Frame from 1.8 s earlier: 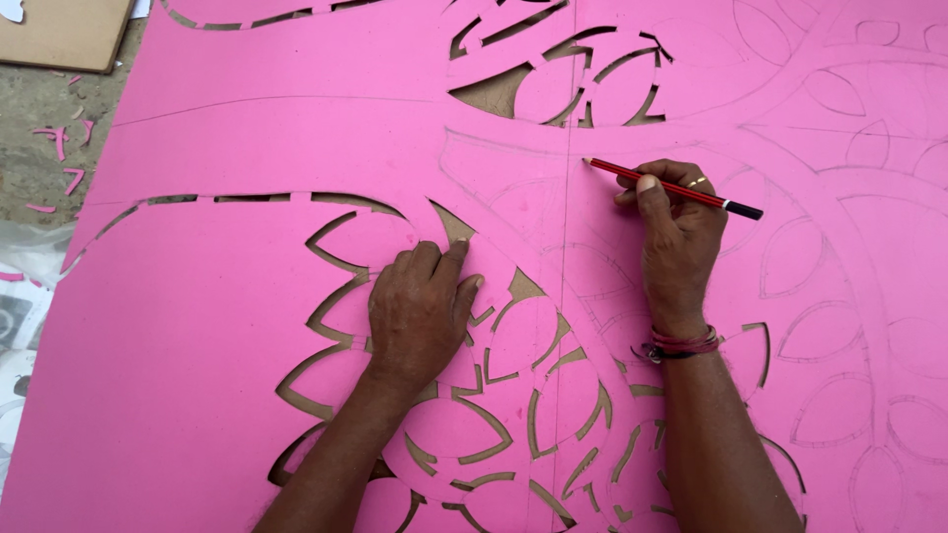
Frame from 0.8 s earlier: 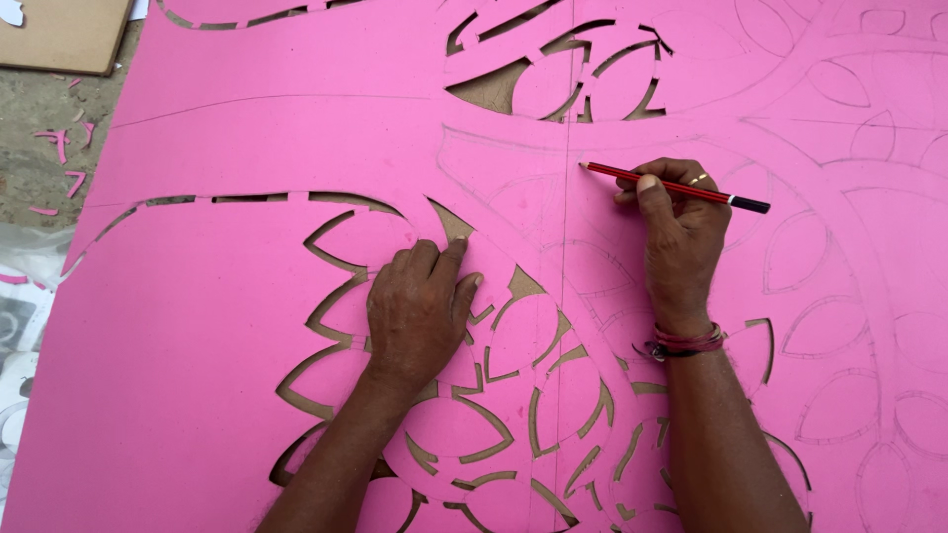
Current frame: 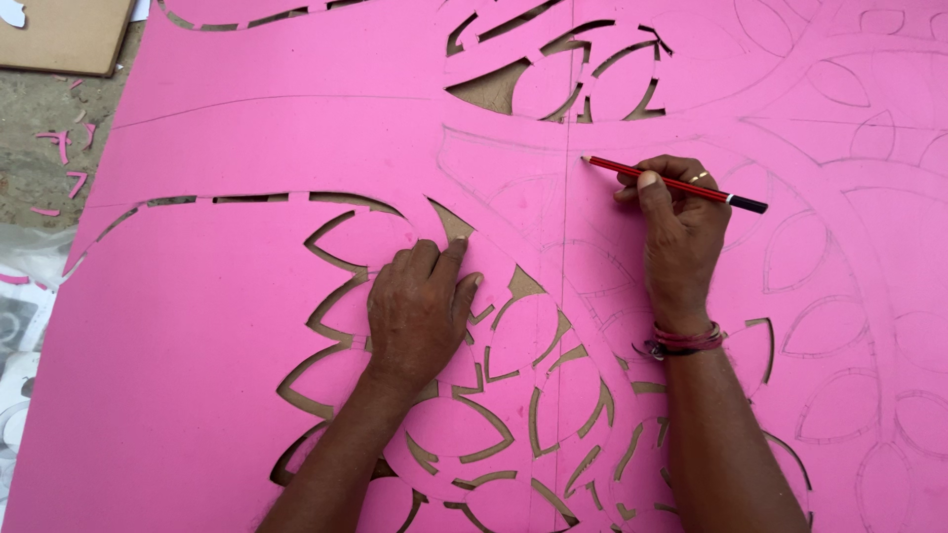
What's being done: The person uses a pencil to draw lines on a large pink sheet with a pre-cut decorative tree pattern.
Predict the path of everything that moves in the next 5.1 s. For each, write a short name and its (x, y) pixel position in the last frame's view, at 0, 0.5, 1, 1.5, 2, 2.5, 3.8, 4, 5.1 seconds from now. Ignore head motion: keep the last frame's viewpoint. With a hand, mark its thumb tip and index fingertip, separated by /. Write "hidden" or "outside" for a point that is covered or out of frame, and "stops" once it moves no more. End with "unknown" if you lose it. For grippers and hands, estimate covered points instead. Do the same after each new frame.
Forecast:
red pencil with black end: (674, 184) (674, 193) (673, 206) (676, 220) (686, 242) (704, 259) (692, 176) (697, 179) (718, 227)
right hand: (648, 173)/(641, 169) (647, 182)/(639, 180) (645, 196)/(638, 193) (648, 211)/(642, 206) (659, 231)/(651, 224) (675, 249)/(669, 242) (667, 165)/(661, 163) (671, 167)/(665, 167) (694, 209)/(687, 206)

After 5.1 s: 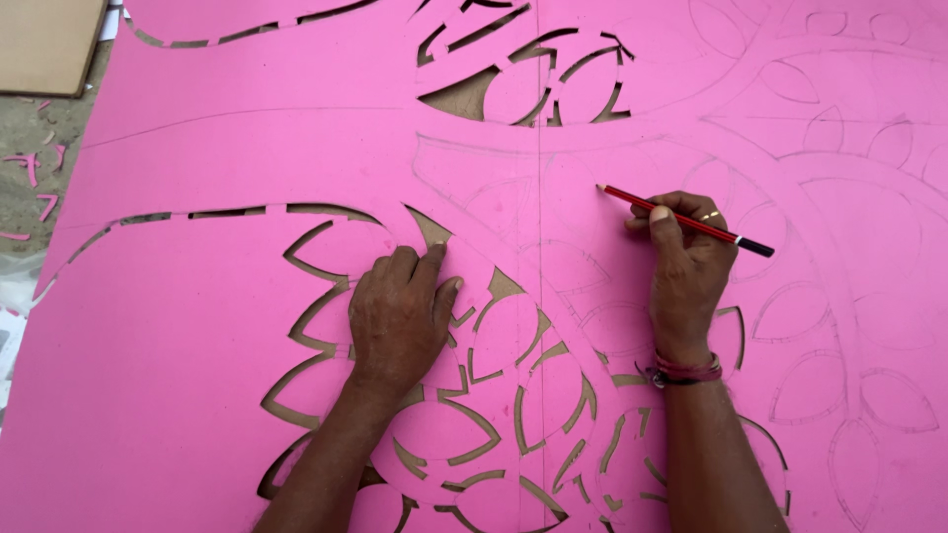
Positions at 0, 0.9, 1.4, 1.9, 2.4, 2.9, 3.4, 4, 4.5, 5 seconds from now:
red pencil with black end: (684, 221) (688, 265) (682, 226) (656, 178) (661, 182) (669, 192) (677, 205) (685, 227) (688, 244) (690, 266)
right hand: (661, 205)/(654, 202) (662, 251)/(656, 244) (658, 213)/(651, 211) (631, 166)/(626, 164) (634, 171)/(631, 169) (644, 180)/(639, 176) (651, 192)/(647, 189) (660, 214)/(654, 208) (663, 231)/(658, 224) (663, 250)/(659, 244)

